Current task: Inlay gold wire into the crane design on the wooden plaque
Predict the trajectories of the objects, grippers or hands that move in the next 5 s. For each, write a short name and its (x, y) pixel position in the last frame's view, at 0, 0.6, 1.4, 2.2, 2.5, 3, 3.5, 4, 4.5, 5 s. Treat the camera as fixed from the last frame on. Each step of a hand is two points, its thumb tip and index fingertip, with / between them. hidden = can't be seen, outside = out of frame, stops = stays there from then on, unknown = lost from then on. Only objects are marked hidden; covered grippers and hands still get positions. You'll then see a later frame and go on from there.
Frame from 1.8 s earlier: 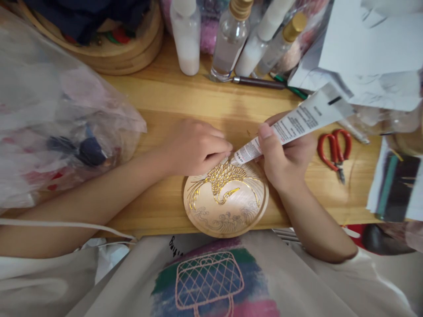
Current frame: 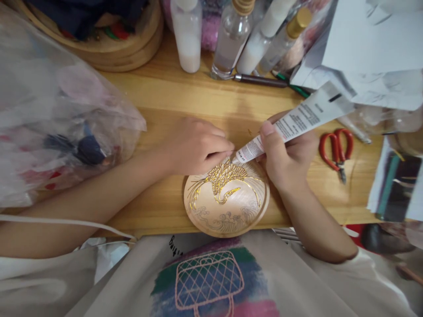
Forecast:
white glue tube: (293, 124) (293, 124) (293, 123) (299, 122) (313, 116) (328, 117) hidden hidden hidden hidden
left hand: (232, 150)/(222, 157) (233, 150)/(223, 158) (232, 150)/(223, 157) (232, 151)/(225, 157) (234, 147)/(231, 153) (218, 139)/(233, 99) unknown
right hand: (262, 122)/(260, 139) (262, 122)/(260, 140) (263, 123)/(259, 140) (265, 118)/(262, 138) (291, 102)/(280, 128) (372, 63)/(333, 107) unknown

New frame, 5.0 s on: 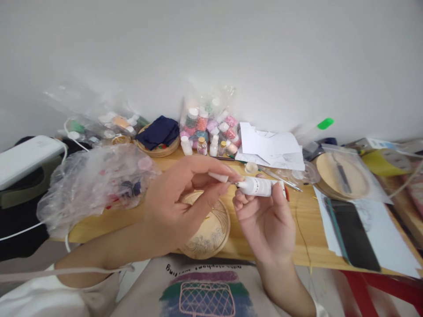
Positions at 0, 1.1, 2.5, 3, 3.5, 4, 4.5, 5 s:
white glue tube: (258, 187) (209, 167) (196, 166) stops
small white glue cap: (219, 177) hidden (170, 165) stops
black tweezers: hidden hidden (232, 177) (230, 181) (229, 182) (228, 183) (227, 185) (222, 202)
left hand: (225, 185)/(234, 177) (200, 173)/(200, 168) (212, 169)/(212, 176) (212, 170)/(212, 176) (212, 170)/(211, 178) (212, 171)/(211, 178) (212, 172)/(212, 178) (215, 178)/(216, 181)
right hand: (275, 176)/(260, 181) (229, 180)/(226, 176) (221, 175)/(216, 174) (220, 181)/(218, 180) (220, 182)/(216, 180) (219, 183)/(215, 181) (219, 183)/(214, 183) (215, 199)/(209, 197)

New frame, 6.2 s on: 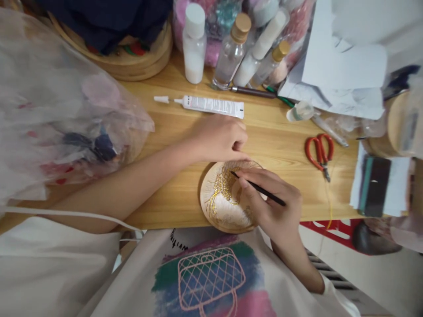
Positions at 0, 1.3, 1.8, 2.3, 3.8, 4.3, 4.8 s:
black tweezers: (260, 189) (257, 188) (260, 177) (259, 177) (279, 171) (276, 170) (275, 170)
left hand: (244, 156)/(227, 151) (244, 156)/(228, 153) (242, 154)/(228, 153) (242, 153)/(228, 152) (223, 170)/(227, 164) (222, 187)/(227, 170) (219, 187)/(228, 172)
right hand: (243, 181)/(235, 178) (240, 180)/(233, 176) (240, 178)/(235, 170) (239, 177)/(233, 170) (257, 164)/(257, 161) (255, 164)/(256, 162) (255, 164)/(254, 162)

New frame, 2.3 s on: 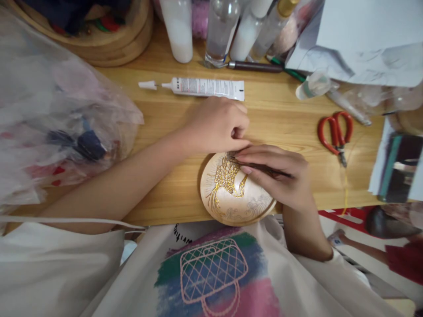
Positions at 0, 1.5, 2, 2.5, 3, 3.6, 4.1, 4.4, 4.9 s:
black tweezers: (263, 167) (286, 159) (283, 158) (282, 158) (281, 158) (281, 158) (273, 175) (266, 176) (265, 176)
left hand: (244, 141)/(228, 141) (222, 162)/(226, 154) (222, 180)/(227, 161) (220, 180)/(228, 163) (221, 183)/(224, 160) (221, 182)/(228, 161) (222, 179)/(226, 156) stops
right hand: (241, 168)/(233, 161) (260, 153)/(261, 149) (259, 153)/(260, 150) (259, 152)/(257, 150) (259, 152)/(256, 152) (258, 153)/(256, 151) (251, 172)/(243, 169) (245, 175)/(235, 171) (243, 175)/(234, 170)

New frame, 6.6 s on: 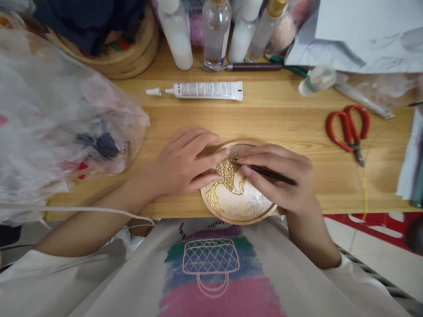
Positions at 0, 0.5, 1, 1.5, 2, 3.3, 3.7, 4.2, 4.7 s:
black tweezers: (264, 172) (287, 154) (261, 154) (254, 163) (242, 160) (238, 159) stops
left hand: (218, 176)/(227, 155) (217, 169)/(224, 157) (218, 166)/(223, 156) (217, 163)/(223, 157) stops
right hand: (244, 170)/(235, 166) (268, 161)/(268, 141) (249, 159)/(240, 153) (242, 162)/(238, 160) (240, 159)/(237, 161) stops

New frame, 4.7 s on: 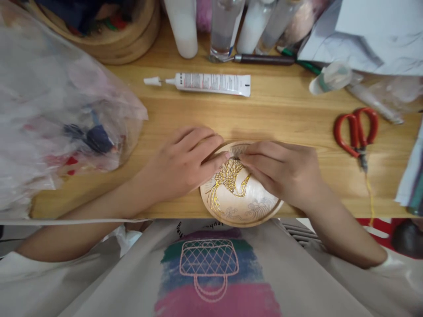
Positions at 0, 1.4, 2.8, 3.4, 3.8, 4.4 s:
black tweezers: (241, 159) (240, 160) (240, 161) (241, 160) (265, 154) (290, 123)
right hand: (246, 159)/(242, 163) (247, 160)/(240, 163) (247, 160)/(240, 161) (247, 162)/(240, 162) (254, 154)/(248, 153) (291, 133)/(283, 131)

